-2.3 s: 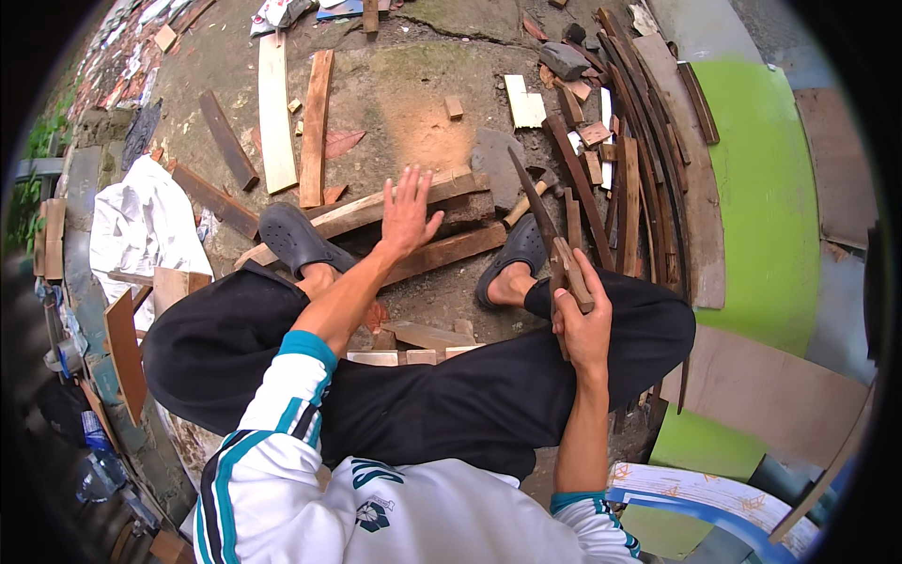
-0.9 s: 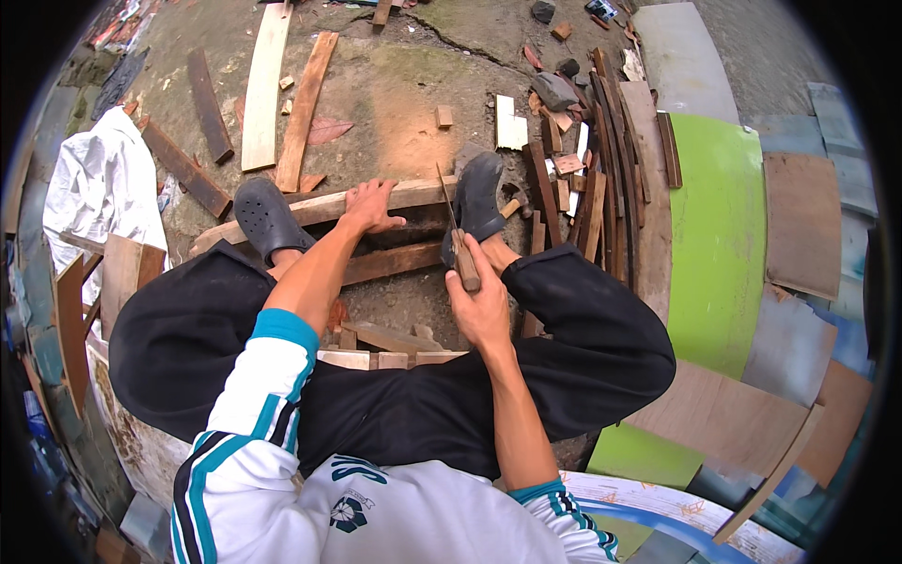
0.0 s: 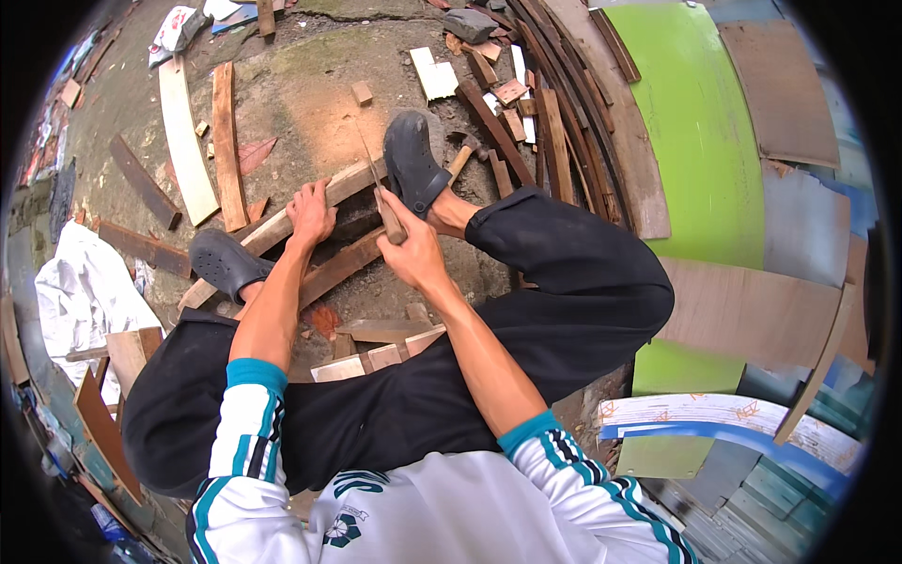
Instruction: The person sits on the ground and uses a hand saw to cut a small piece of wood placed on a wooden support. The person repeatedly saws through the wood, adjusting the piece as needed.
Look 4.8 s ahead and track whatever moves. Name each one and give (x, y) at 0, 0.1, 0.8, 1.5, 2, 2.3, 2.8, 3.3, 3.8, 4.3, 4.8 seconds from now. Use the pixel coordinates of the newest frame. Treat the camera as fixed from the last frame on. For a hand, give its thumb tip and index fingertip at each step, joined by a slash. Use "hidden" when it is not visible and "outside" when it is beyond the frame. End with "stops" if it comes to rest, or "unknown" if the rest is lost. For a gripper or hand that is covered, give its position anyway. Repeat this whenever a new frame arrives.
hand saw with wooden handle: (379, 190) (381, 183) (380, 172) (398, 231) (396, 217) (371, 168) (376, 163) (379, 166) (378, 192) (387, 222) (403, 239)
left hand: (332, 217)/(327, 183) (331, 222)/(327, 188) (338, 211)/(333, 178) (337, 216)/(327, 184) (347, 198)/(336, 181) (355, 199)/(337, 180) (354, 196)/(332, 178) (353, 203)/(332, 184) (345, 203)/(323, 184) stops
right hand: (384, 250)/(386, 200) (383, 251)/(386, 200) (386, 219)/(387, 173) (404, 274)/(404, 224) (403, 249)/(408, 207) (380, 190)/(390, 157) (382, 191)/(390, 163) (382, 203)/(389, 171) (388, 229)/(391, 187) (399, 266)/(400, 211) (405, 275)/(406, 220)

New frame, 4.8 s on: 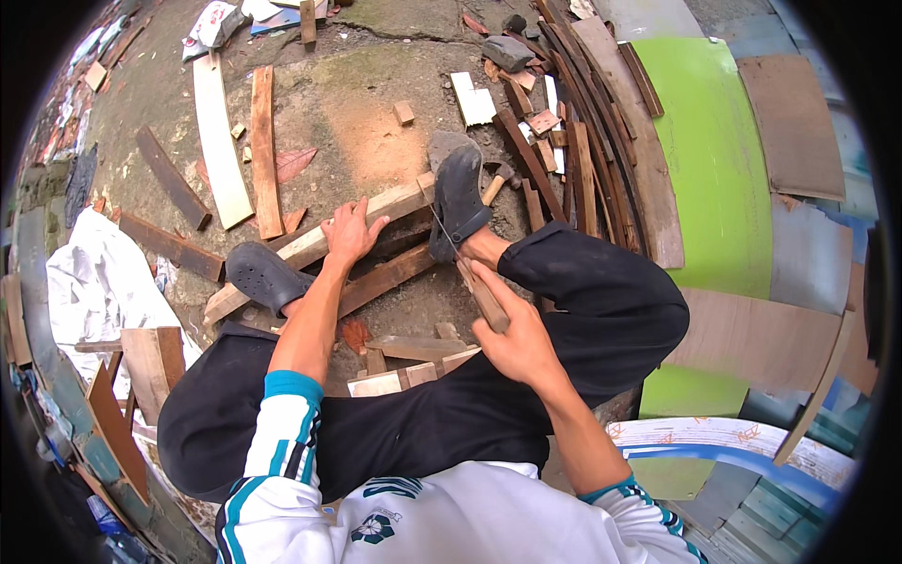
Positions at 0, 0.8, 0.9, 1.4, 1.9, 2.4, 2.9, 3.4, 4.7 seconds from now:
hand saw with wooden handle: (462, 264) (442, 226) (463, 261) (468, 270) (451, 248) (437, 212) (438, 192) (432, 189) (436, 196)
right hand: (463, 298)/(466, 245) (455, 265)/(458, 221) (468, 301)/(470, 251) (476, 309)/(473, 255) (456, 280)/(458, 231) (444, 251)/(448, 212) (441, 234)/(449, 195) (431, 231)/(442, 195) (437, 247)/(446, 202)

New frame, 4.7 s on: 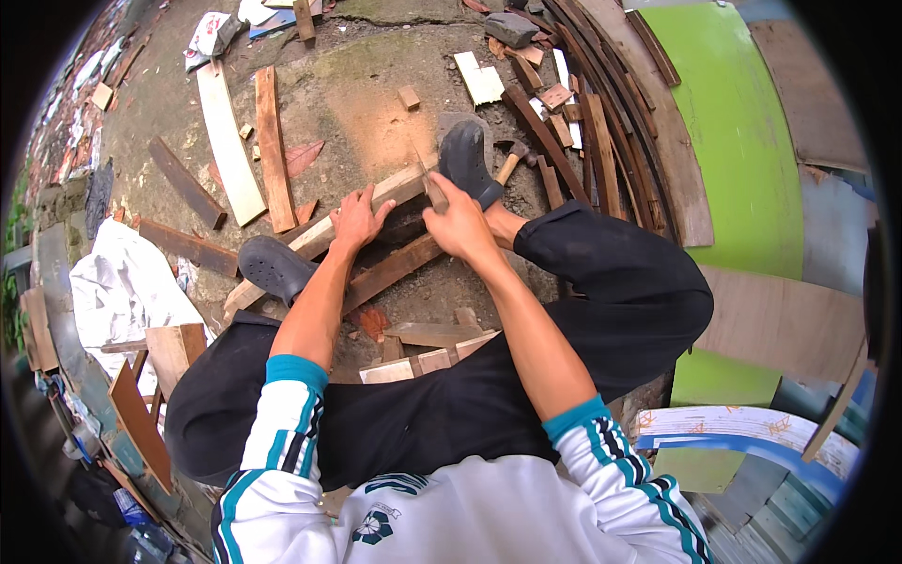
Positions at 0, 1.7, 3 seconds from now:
hand saw with wooden handle: (428, 180) (427, 200) (595, 203)
left hand: (391, 204)/(369, 186) (380, 205)/(359, 188) (407, 231)/(366, 204)
right hand: (434, 231)/(441, 186) (429, 247)/(435, 203) (608, 249)/(612, 197)

